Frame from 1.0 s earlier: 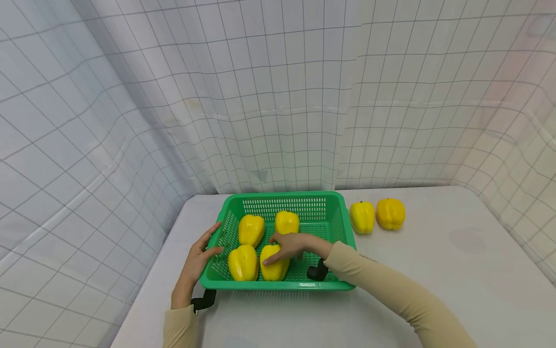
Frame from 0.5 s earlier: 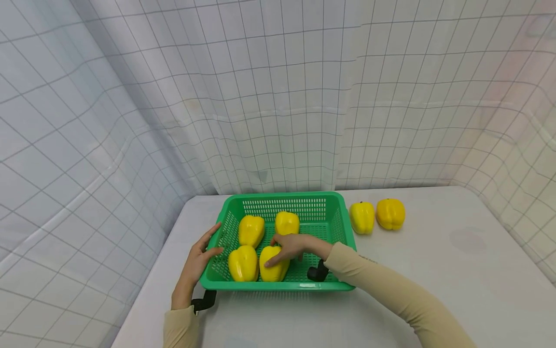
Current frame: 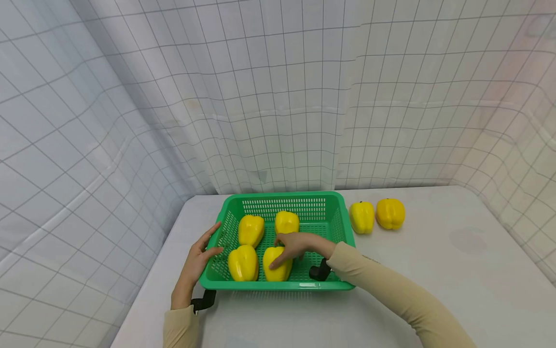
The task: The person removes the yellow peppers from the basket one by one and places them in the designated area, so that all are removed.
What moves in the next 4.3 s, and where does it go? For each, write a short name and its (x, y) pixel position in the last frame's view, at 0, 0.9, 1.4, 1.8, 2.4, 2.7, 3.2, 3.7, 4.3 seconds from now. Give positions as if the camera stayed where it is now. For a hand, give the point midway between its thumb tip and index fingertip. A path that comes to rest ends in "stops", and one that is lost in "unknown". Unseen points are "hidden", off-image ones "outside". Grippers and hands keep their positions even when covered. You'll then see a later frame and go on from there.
yellow bell pepper: (277, 264) (276, 255) (274, 247) (276, 242) (285, 229) (292, 223) (315, 210) (343, 202) (377, 195)
right hand: (264, 255) (264, 245) (264, 235) (265, 231) (274, 218) (282, 212) (306, 198) (334, 189) (374, 185)

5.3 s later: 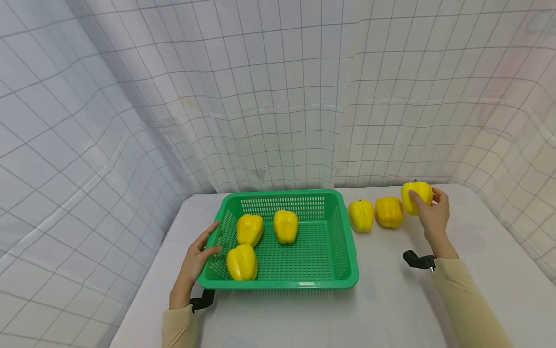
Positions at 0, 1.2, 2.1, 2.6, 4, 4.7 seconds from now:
yellow bell pepper: (416, 197) (417, 210) stops
right hand: (415, 189) (417, 203) (420, 205) (425, 197) (319, 191) (283, 206)

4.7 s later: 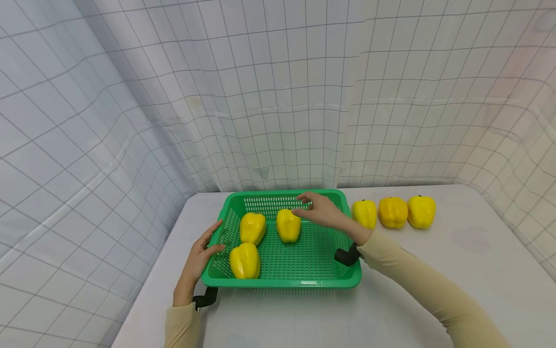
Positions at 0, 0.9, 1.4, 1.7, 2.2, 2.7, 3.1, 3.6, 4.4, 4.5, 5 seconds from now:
yellow bell pepper: (288, 225) (288, 225) (288, 225) (288, 226) (288, 227) (289, 228) (287, 226) (286, 222) (286, 212) (287, 210) (302, 204)
right hand: (286, 206) (278, 214) (275, 216) (276, 217) (277, 219) (277, 221) (275, 218) (274, 215) (275, 205) (277, 203) (292, 196)

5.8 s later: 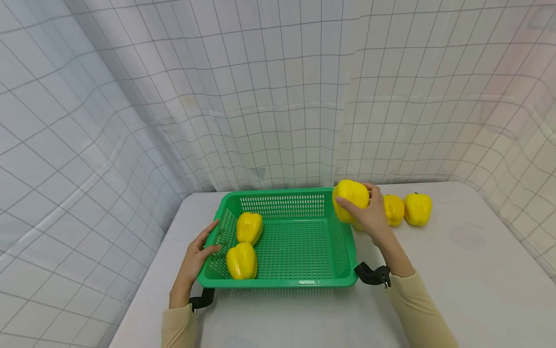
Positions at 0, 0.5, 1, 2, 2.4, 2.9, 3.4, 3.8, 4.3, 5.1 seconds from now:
yellow bell pepper: (350, 201) (373, 215) (375, 232) (374, 242) (374, 245) stops
right hand: (342, 192) (365, 206) (367, 222) (367, 233) (365, 235) (364, 238) (364, 238) (366, 236) (368, 226) (337, 210)

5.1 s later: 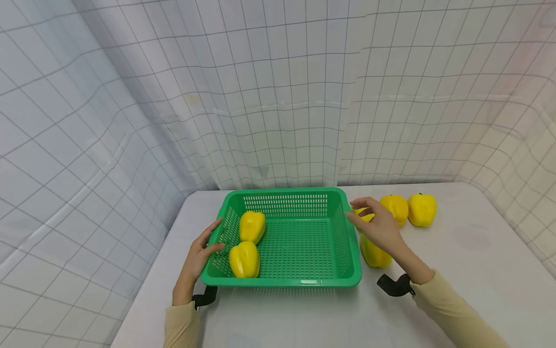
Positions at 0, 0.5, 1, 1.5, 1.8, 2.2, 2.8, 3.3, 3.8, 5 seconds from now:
right hand: (340, 210) (312, 217) (300, 223) (290, 224) (279, 227) (262, 232) (244, 238) (241, 242) (235, 249) (235, 252)

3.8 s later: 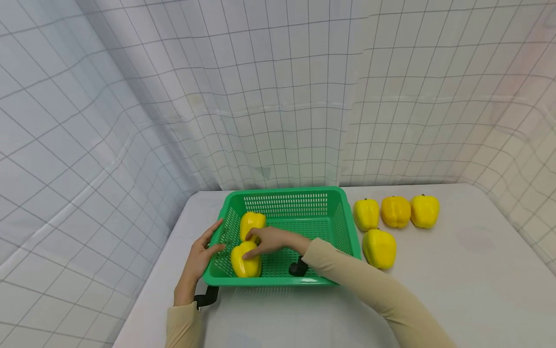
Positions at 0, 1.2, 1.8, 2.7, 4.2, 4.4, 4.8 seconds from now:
yellow bell pepper: (246, 260) (250, 260) (252, 258) (258, 246) (294, 217) (305, 213) (330, 208)
right hand: (237, 249) (236, 252) (239, 249) (243, 236) (282, 207) (295, 201) (321, 195)

